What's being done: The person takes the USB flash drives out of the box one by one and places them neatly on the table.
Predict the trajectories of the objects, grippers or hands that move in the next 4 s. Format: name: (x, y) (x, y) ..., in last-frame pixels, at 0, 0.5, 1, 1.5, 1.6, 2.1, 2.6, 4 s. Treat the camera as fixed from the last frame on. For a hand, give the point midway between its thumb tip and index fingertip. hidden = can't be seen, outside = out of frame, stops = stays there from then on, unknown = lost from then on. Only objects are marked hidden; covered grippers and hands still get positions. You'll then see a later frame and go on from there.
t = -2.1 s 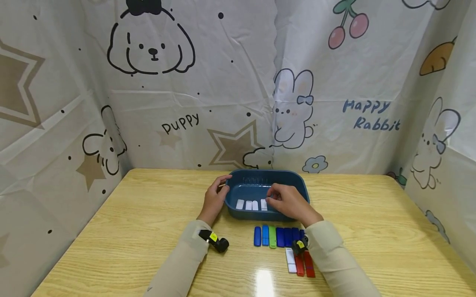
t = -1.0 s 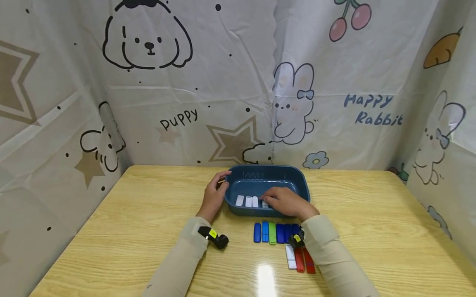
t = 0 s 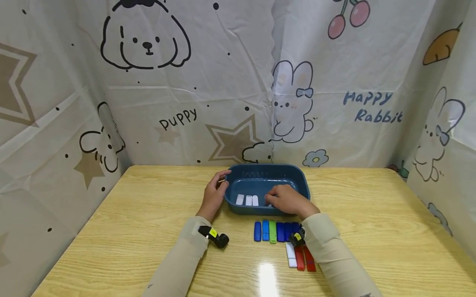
white USB flash drive: (268, 205) (267, 203) (269, 196) (271, 197) (270, 196) (272, 189) (273, 189) (277, 235)
right hand: (260, 199) (260, 197) (262, 190) (262, 190) (262, 190) (265, 183) (267, 182) (267, 226)

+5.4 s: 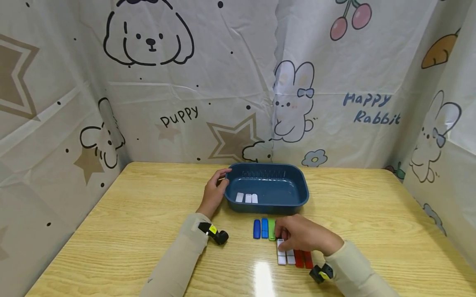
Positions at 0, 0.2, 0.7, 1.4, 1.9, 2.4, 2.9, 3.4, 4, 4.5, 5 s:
right hand: (271, 240) (271, 238) (270, 238) (270, 245) (270, 249) (270, 251) (269, 250) (271, 257) (270, 254) (268, 246) (261, 219)

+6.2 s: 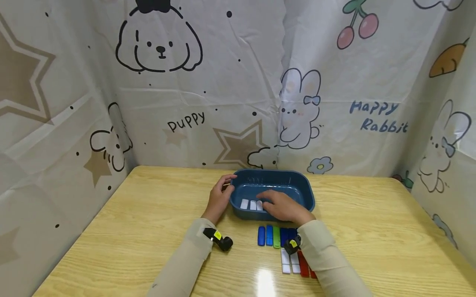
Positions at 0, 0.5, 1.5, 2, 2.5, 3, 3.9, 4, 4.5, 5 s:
white rounded USB flash drive: (260, 205) (259, 207) (260, 207) (262, 206) (263, 205) (263, 204) (264, 201) stops
right hand: (254, 198) (253, 201) (257, 202) (259, 202) (259, 201) (259, 197) (260, 192) (260, 192) (263, 187) (264, 189)

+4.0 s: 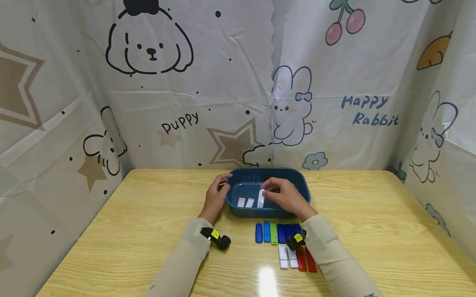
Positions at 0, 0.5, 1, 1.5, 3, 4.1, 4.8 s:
white rounded USB flash drive: (261, 199) (263, 195) (263, 196) (267, 216) (272, 259) stops
right hand: (256, 190) (259, 184) (259, 186) (262, 204) (264, 252) (259, 261) (264, 259)

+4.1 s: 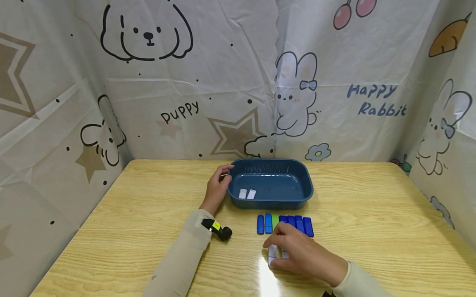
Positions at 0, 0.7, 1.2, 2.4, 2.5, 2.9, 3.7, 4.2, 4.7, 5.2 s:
right hand: (260, 252) (265, 250) (265, 251) (266, 247) (267, 247) (266, 249) (266, 244) (262, 215) (254, 201) (244, 191)

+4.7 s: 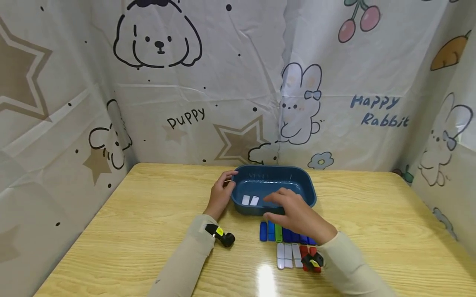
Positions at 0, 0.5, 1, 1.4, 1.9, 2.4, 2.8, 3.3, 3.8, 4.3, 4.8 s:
white rectangular USB flash drive: (254, 200) (254, 200) hidden hidden hidden hidden hidden hidden hidden (260, 196) (263, 191)
right hand: (258, 208) (248, 198) (244, 195) (245, 196) (245, 198) (246, 199) (249, 203) (254, 202) (253, 201) (253, 191) (258, 183)

